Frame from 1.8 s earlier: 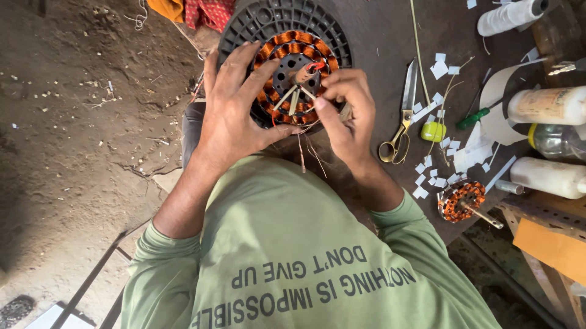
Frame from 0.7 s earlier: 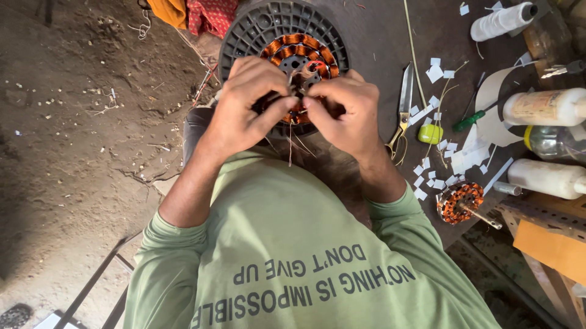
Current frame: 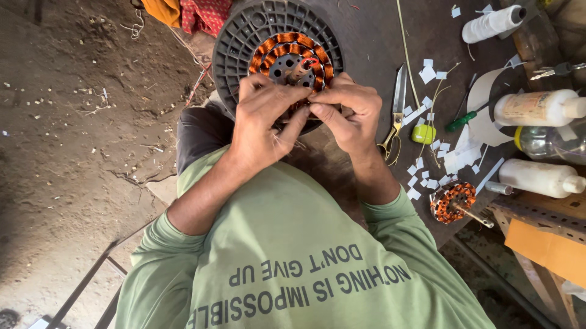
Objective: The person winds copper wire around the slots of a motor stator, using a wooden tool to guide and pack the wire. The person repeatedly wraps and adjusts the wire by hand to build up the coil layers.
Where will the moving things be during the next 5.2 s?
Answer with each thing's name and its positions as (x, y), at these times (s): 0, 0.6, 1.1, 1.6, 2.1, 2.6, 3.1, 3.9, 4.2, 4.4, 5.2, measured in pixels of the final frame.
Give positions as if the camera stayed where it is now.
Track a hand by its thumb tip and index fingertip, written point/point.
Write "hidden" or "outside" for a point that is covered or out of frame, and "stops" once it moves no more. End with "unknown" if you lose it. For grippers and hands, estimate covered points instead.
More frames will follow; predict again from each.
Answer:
left hand: (306, 110)/(307, 91) (302, 111)/(304, 102) (300, 115)/(302, 104) (303, 112)/(301, 100) (302, 110)/(300, 98) (303, 108)/(299, 97) (303, 113)/(303, 99) stops
right hand: (312, 105)/(315, 97) (325, 109)/(326, 99) (320, 104)/(323, 103) (314, 98)/(319, 98) (313, 96)/(317, 97) (315, 118)/(314, 114) (319, 112)/(320, 108) (317, 118)/(318, 114) (324, 80)/(324, 83) (327, 72)/(328, 70) (327, 90)/(325, 92)

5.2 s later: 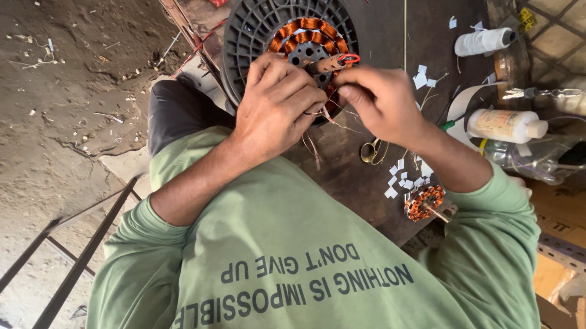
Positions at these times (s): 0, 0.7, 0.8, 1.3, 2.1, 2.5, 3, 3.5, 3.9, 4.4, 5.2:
right hand: (343, 91)/(339, 93) (342, 93)/(346, 91) (341, 97)/(341, 96) (346, 86)/(344, 84) (352, 86)/(350, 93) (345, 98)/(344, 97) (340, 102)/(346, 83) (347, 101)/(347, 105) (333, 107)/(335, 100) (340, 104)/(342, 102) (341, 100)/(346, 95)

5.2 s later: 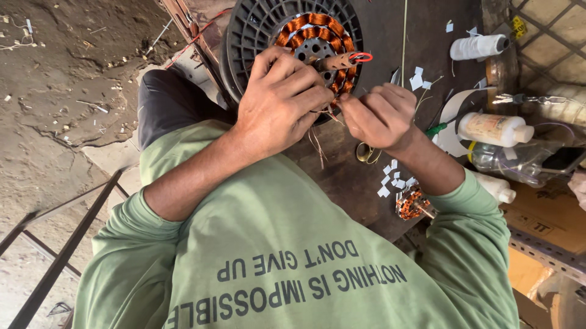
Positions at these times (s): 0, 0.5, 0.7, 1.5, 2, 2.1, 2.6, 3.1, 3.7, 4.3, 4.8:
large copper-wound motor stator with lead wires: (314, 56) (316, 58) (315, 58) (315, 60) (317, 63) (317, 63) (316, 59) (318, 59) (316, 62) (311, 70) (308, 65)
left hand: (323, 107)/(326, 96) (323, 107)/(325, 99) (324, 107)/(324, 99) (324, 108)/(327, 101) (323, 111)/(329, 103) (323, 111)/(329, 103) (321, 107)/(326, 100) (322, 108)/(327, 101) (320, 124)/(333, 83) (283, 158)/(286, 72) (312, 138)/(323, 99)
right hand: (343, 98)/(348, 94) (350, 96)/(347, 92) (342, 98)/(341, 92) (351, 103)/(345, 100) (342, 116)/(341, 111) (348, 106)/(346, 103) (337, 108)/(349, 98) (343, 107)/(342, 103) (377, 77)/(367, 86) (367, 119)/(372, 72) (357, 113)/(361, 95)

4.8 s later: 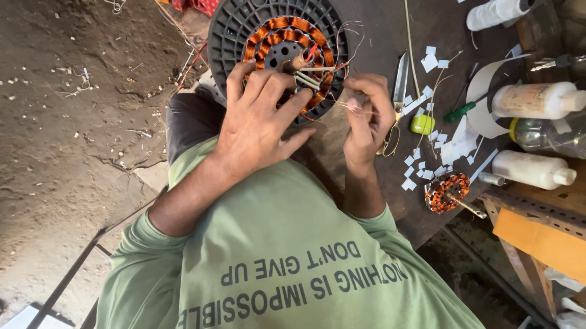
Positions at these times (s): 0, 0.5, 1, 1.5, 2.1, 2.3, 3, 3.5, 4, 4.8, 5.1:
large copper-wound motor stator with lead wires: (289, 63) (291, 62) (294, 62) (294, 64) (295, 64) (292, 62) (298, 67) (296, 63) (302, 57) (299, 60) (298, 61)
left hand: (306, 134)/(307, 94) (307, 134)/(314, 85) (296, 115)/(307, 97) (299, 118)/(304, 108) (305, 119)/(311, 108) (306, 121)/(309, 110) (299, 99)/(300, 93) (335, 96)/(338, 84) (333, 104)/(344, 96) stops
right hand: (349, 103)/(351, 84) (318, 115)/(320, 108) (353, 142)/(350, 138) (336, 133)/(338, 104) (352, 157)/(337, 144) (393, 133)/(393, 124) (307, 127)/(318, 125) (337, 104)/(343, 95) (347, 112)/(356, 111) (354, 84)/(355, 87) (344, 103)/(345, 105)

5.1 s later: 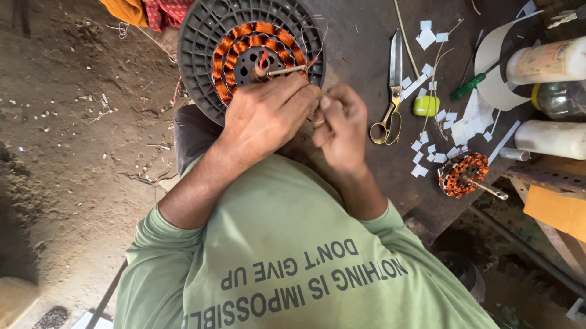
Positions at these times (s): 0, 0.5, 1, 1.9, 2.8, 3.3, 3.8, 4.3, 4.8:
left hand: (305, 106)/(311, 90) (304, 106)/(313, 93) (289, 121)/(316, 90) (308, 105)/(311, 93) (303, 107)/(312, 95) (300, 112)/(308, 96) (299, 116)/(306, 102) (302, 115)/(311, 100) (303, 116)/(312, 102)
right hand: (323, 98)/(325, 100) (340, 89)/(343, 90) (340, 74)/(340, 77) (327, 87)/(325, 90) (342, 76)/(343, 76) (324, 101)/(325, 101) (330, 109)/(333, 105) (325, 114)/(326, 105) (322, 118)/(323, 111)

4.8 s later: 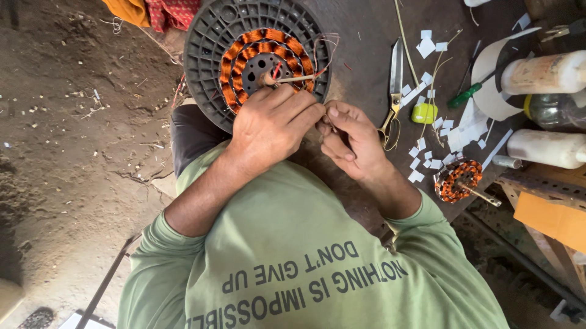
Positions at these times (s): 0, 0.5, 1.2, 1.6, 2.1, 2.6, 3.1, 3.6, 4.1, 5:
left hand: (308, 121)/(318, 108) (309, 123)/(314, 111) (309, 123)/(311, 115) (307, 123)/(312, 112) (307, 123)/(310, 114) (309, 125)/(309, 117) (312, 125)/(314, 116) stops
right hand: (325, 123)/(327, 116) (326, 121)/(328, 118) (326, 126)/(330, 120) (327, 116)/(331, 114) (329, 116)/(328, 120) (326, 115)/(324, 124) (337, 119)/(332, 121) (328, 127)/(327, 128) (329, 123)/(326, 119) (322, 128)/(324, 123)

